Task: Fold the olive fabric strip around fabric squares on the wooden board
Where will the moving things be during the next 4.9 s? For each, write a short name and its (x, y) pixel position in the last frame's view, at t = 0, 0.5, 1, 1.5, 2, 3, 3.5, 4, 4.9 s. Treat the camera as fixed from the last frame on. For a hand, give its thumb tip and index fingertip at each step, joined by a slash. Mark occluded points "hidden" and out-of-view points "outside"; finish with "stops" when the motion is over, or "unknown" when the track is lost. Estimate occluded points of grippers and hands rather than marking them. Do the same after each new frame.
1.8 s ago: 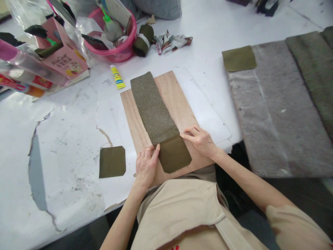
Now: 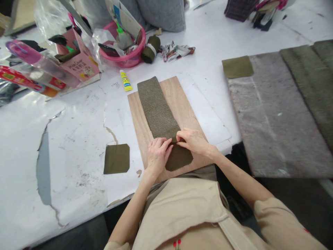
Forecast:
olive fabric square: (179, 156) (181, 157) (180, 158) (180, 156) (177, 155) (162, 163) (169, 166) (170, 168) (171, 165)
left hand: (171, 145)/(171, 140) (172, 143)/(172, 147) (172, 144)/(173, 147) (169, 146)/(170, 150) (168, 146)/(170, 146) (162, 148)/(161, 143) (172, 156)/(173, 154) (174, 158)/(174, 158) (169, 157)/(172, 156)
right hand: (180, 142)/(180, 142) (179, 141)/(184, 143) (179, 142)/(179, 143) (182, 136)/(181, 141) (180, 136)/(178, 141) (171, 156)/(175, 152) (174, 157)/(176, 151) (176, 158)/(171, 149) (178, 156)/(175, 148)

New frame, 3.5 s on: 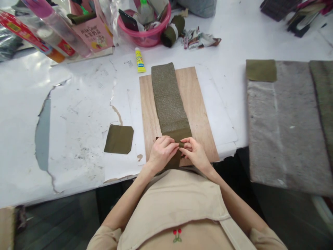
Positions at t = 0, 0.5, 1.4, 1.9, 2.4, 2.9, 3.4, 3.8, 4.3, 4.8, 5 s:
right hand: (179, 148)/(182, 143) (180, 150)/(176, 140) (182, 149)/(181, 140) (183, 144)/(182, 145) (186, 146)/(181, 144) (187, 147)/(181, 144) (191, 148)/(185, 147) (182, 145)/(182, 142) (180, 142)/(182, 145) (176, 143)/(178, 146) (175, 145)/(176, 147)

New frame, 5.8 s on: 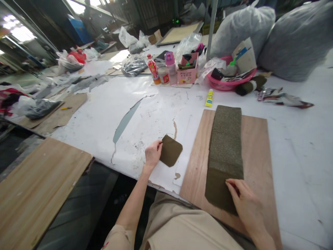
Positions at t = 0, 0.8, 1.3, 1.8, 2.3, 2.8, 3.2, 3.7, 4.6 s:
left hand: (160, 144)/(162, 142) (163, 146)/(162, 145) (192, 161)/(194, 159) (216, 175)/(214, 175) (216, 174)/(215, 170) (212, 170)/(213, 170) (210, 171)/(215, 170) (209, 170)/(215, 171) (211, 176)/(219, 172)
right hand: (228, 184)/(227, 183) (226, 178)/(224, 174) (225, 177)/(223, 178) (234, 183)/(236, 180) (226, 175)/(224, 173) (230, 176)/(222, 171) (229, 176)/(221, 172) stops

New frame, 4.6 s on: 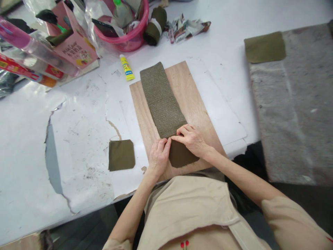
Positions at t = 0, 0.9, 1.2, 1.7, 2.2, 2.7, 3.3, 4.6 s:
left hand: (168, 147)/(171, 138) (169, 146)/(175, 137) (169, 147)/(176, 136) (171, 146)/(179, 136) (172, 145)/(181, 134) (175, 141)/(187, 132) (169, 148)/(175, 138) (162, 147)/(162, 149)
right hand: (177, 138)/(173, 138) (185, 133)/(181, 133) (189, 131)/(183, 133) (189, 132)/(184, 133) (192, 130)/(187, 132) (195, 132)/(190, 132) (198, 131)/(191, 131) (194, 134)/(191, 136)

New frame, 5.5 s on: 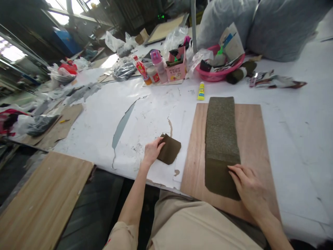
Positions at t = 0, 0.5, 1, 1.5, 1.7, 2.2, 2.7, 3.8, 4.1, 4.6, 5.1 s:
left hand: (163, 143)/(164, 139) (160, 144)/(158, 138) (208, 163)/(210, 163) (215, 166)/(213, 160) (214, 165)/(213, 156) (213, 164)/(217, 161) (215, 163)/(228, 159) (210, 162)/(211, 155) (212, 160)/(211, 160) (213, 164)/(211, 164) (211, 163)/(211, 164)
right hand: (232, 173)/(229, 168) (231, 171)/(228, 166) (226, 166)/(224, 165) (225, 164)/(224, 163) (225, 164)/(224, 164) (229, 167)/(225, 165) (235, 171)/(233, 171) (236, 171)/(231, 169) (235, 170)/(233, 168) (235, 174)/(236, 170) (222, 166)/(221, 164)

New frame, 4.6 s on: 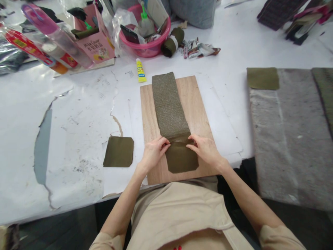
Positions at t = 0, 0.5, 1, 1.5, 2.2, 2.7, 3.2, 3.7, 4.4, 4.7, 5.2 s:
left hand: (169, 145)/(169, 146) (168, 145)/(168, 145) (166, 144)/(168, 144) (164, 147)/(167, 144) (164, 148)/(167, 144) (164, 148)/(168, 144) (163, 150)/(168, 143) (166, 150)/(173, 142) (169, 150)/(176, 142) (169, 150)/(177, 142) (169, 151)/(179, 142)
right hand: (189, 145)/(189, 142) (177, 143)/(176, 142) (179, 142)/(176, 144) (180, 143)/(175, 143) (179, 144)/(174, 142) (179, 144)/(172, 143) (179, 143)/(172, 143) (184, 142)/(178, 142) (187, 143)/(182, 141) (190, 142)/(184, 140) (191, 142)/(185, 141)

